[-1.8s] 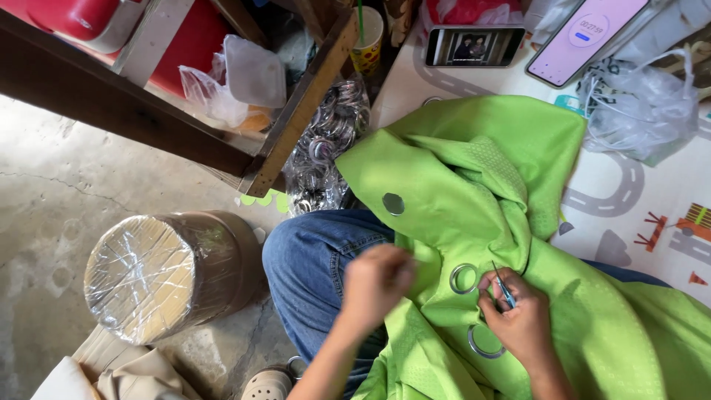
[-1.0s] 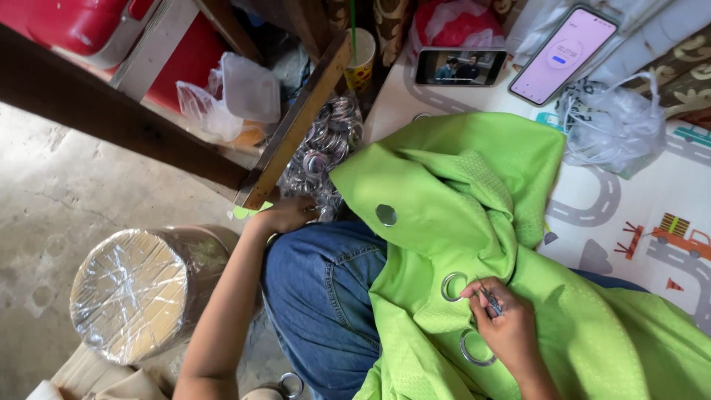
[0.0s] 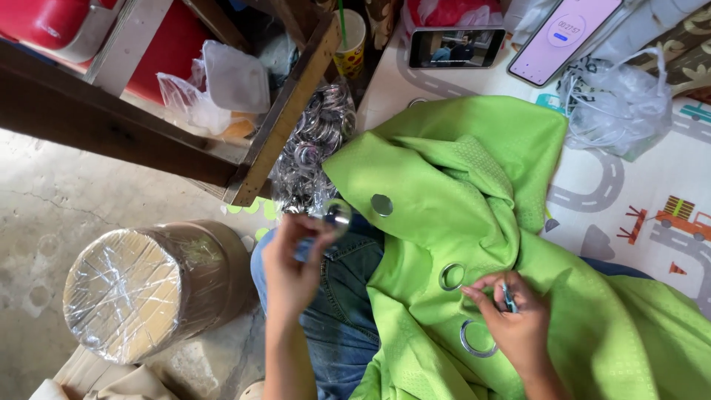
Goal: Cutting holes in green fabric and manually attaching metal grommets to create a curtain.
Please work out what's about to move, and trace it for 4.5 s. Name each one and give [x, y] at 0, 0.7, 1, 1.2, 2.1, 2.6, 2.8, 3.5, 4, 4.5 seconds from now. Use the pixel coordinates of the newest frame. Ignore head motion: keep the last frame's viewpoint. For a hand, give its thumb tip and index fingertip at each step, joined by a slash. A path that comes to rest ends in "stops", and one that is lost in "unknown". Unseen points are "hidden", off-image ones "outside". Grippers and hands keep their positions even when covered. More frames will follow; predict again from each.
blue-handled thread snips: [508, 297] [504, 277] [504, 286] [501, 288] [529, 280] [521, 280] [508, 296] [504, 292] [486, 292] [492, 299]
silver grommet ring: [337, 216] [452, 284] [457, 285] [454, 289] [474, 290] [465, 305] [456, 305] [480, 283] [468, 284] [460, 291]
left hand: [326, 238]/[318, 225] [376, 236]/[366, 212] [390, 244]/[362, 216] [368, 227]/[367, 210] [455, 297]/[454, 269] [446, 303]/[446, 282] [437, 296]/[434, 289] [458, 277]/[458, 267] [451, 278]/[449, 263] [449, 274]/[444, 264]
right hand: [472, 293]/[488, 293] [458, 289]/[463, 272] [461, 293]/[467, 276] [460, 294]/[466, 278] [481, 287]/[492, 270] [471, 296]/[484, 288] [465, 304]/[482, 297] [466, 296]/[498, 261] [457, 298]/[487, 267] [462, 291]/[474, 295]

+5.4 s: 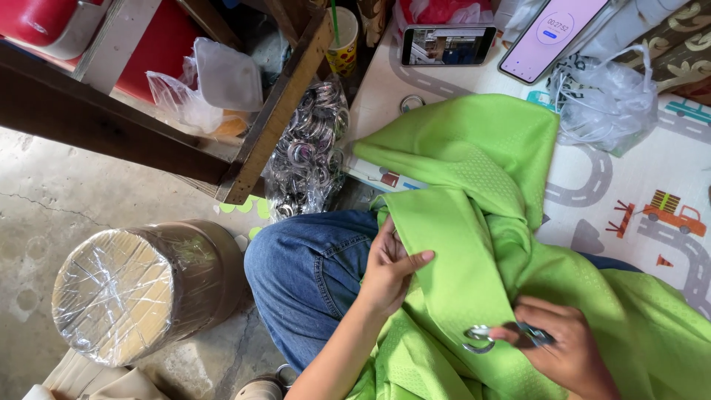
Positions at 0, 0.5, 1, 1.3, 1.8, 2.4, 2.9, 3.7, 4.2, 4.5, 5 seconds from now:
green curtain fabric: [491, 253] [509, 258] [510, 260] [507, 249] [507, 248] [505, 248] [497, 244] [496, 243] [496, 242] [498, 244] [496, 249]
blue-handled thread snips: [533, 333] [578, 347] [635, 364] [525, 266] [425, 351] [486, 299] [449, 261] [443, 256] [452, 260] [519, 282] [532, 322]
silver grommet ring: [479, 337] [506, 335] [547, 332] [586, 330] [586, 330] [586, 330] [586, 330] [586, 330] hidden hidden hidden
left hand: [428, 256]/[419, 210] [417, 236]/[415, 212] [428, 247]/[424, 229] [405, 232]/[414, 221] [432, 239]/[416, 271] [415, 235]/[416, 233] [414, 231]/[415, 227] [415, 238]/[421, 231] [417, 246]/[417, 239] [265, 244]/[262, 223] [433, 270]/[448, 281]
right hand: [493, 339]/[517, 339] [616, 376]/[612, 346] [591, 334]/[588, 349] [499, 255]/[500, 285] [420, 347]/[420, 338] [464, 293]/[472, 277] [448, 277]/[452, 247] [440, 253]/[447, 243] [443, 257]/[447, 247] [486, 293]/[521, 260] [519, 302]/[527, 301]

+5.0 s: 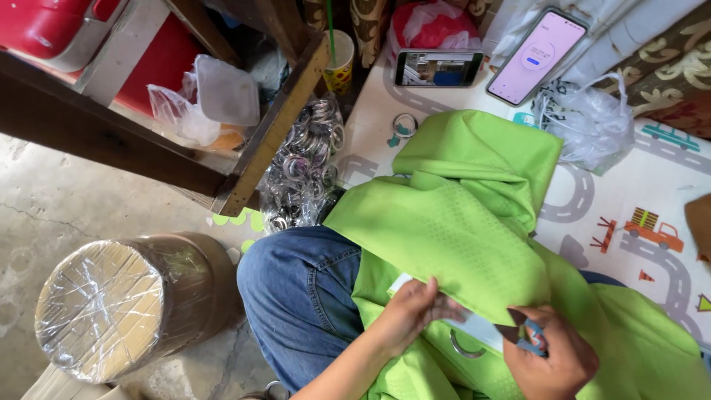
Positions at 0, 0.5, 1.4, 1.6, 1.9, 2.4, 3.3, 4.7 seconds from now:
blue-handled thread snips: [526, 333] [448, 361] [473, 308] [466, 306] [471, 312] [467, 301] [468, 312] [489, 322]
left hand: [430, 281]/[445, 293] [376, 224]/[376, 215] [454, 275]/[452, 273] [449, 279]/[450, 275] [450, 280]/[455, 273] [446, 290]/[447, 274] [446, 305]/[448, 277] [445, 321]/[457, 293]
right hand: [512, 314]/[520, 313] [450, 337]/[457, 340] [487, 309]/[459, 320] [479, 308]/[446, 308] [482, 303]/[449, 313] [468, 307]/[459, 321] [474, 317]/[466, 332] [472, 327]/[473, 320]

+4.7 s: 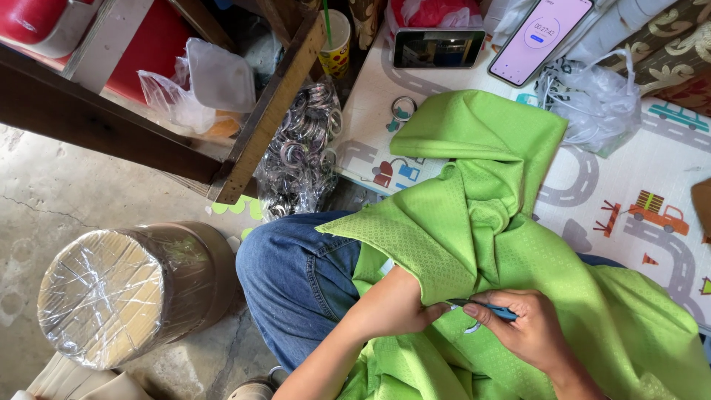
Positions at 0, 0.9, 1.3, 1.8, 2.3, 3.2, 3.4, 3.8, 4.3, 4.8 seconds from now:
blue-handled thread snips: [484, 308] [471, 300] [467, 296] [471, 292] [476, 285] [475, 289] [476, 291] [477, 292] [479, 294] [482, 297]
left hand: [439, 308]/[451, 279] [440, 303]/[430, 291] [441, 295]/[420, 289] [439, 287]/[415, 291] [432, 274]/[440, 265] [433, 270]/[438, 263] [435, 271]/[440, 263] [434, 270]/[438, 262] [435, 270]/[437, 258] [441, 276]/[442, 262]
right hand: [467, 313]/[469, 306] [487, 299]/[503, 296] [487, 297]/[492, 281] [479, 294]/[493, 281] [482, 287]/[494, 268] [475, 293]/[490, 278] [473, 294]/[486, 281] [472, 296]/[484, 286] stops

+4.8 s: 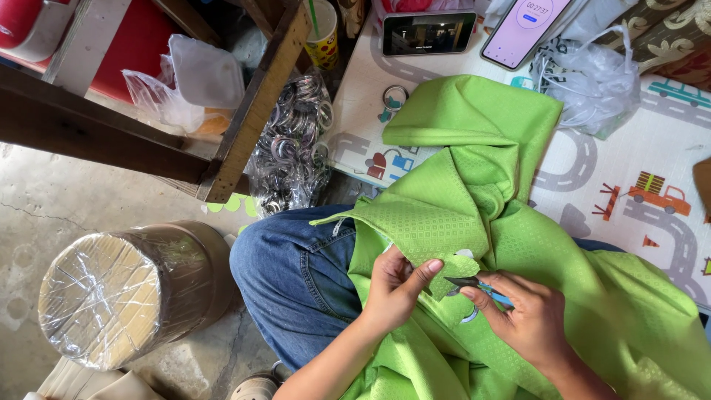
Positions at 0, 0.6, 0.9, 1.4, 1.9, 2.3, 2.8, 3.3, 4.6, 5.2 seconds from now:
blue-handled thread snips: [478, 287] [483, 289] [485, 290] [495, 285] [499, 290] [496, 290] [496, 289] [497, 291] [494, 296] [490, 296]
small green fabric circle: [460, 267] [462, 266] [460, 264] [455, 262] [465, 265] [472, 264] [478, 259] [480, 259] stops
left hand: [435, 267]/[436, 252] [437, 269]/[433, 258] [434, 264]/[433, 262] [432, 265]/[434, 258] [437, 268]/[443, 258] [441, 271]/[444, 262] [448, 272]/[448, 263] [455, 274]/[456, 268] [460, 277]/[461, 269] [463, 280]/[463, 272]
right hand: [469, 292]/[479, 279] [471, 291]/[482, 278] [475, 290]/[483, 278] [487, 291]/[501, 274] [484, 298]/[508, 287] [486, 296]/[501, 290] [485, 295]/[498, 285] [484, 294]/[495, 291] [479, 293]/[488, 299] [478, 294]/[484, 303]

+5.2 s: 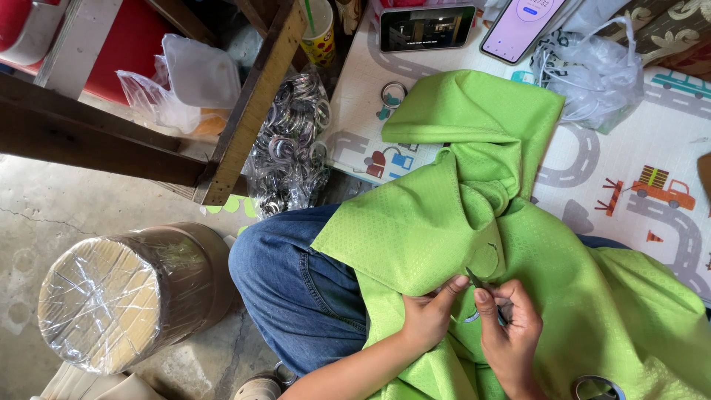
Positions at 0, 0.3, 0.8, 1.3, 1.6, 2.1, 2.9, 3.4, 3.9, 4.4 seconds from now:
blue-handled thread snips: [489, 298] [495, 309] [498, 350] [514, 308] [497, 314] [481, 285] [472, 279] [471, 274] [489, 297] [443, 289]
small green fabric circle: [484, 260] [488, 269] [447, 275] [438, 272] [432, 274] [422, 278] [419, 284] [430, 284] [419, 285] [226, 250]
left hand: [462, 282]/[462, 274] [463, 283]/[464, 274] [415, 254]/[419, 241] [429, 259]/[440, 221] [427, 272]/[432, 219] [435, 285]/[436, 224] [433, 295]/[439, 232] [442, 296]/[439, 233] [433, 298]/[429, 275] [233, 257]/[235, 249]
right hand: [478, 296]/[483, 305] [475, 298]/[479, 297] [496, 369]/[480, 346] [489, 336]/[493, 294] [485, 331]/[472, 299] [481, 290]/[471, 298] [468, 286]/[471, 296] [462, 281]/[462, 284] [476, 321]/[446, 293] [425, 302]/[415, 278]

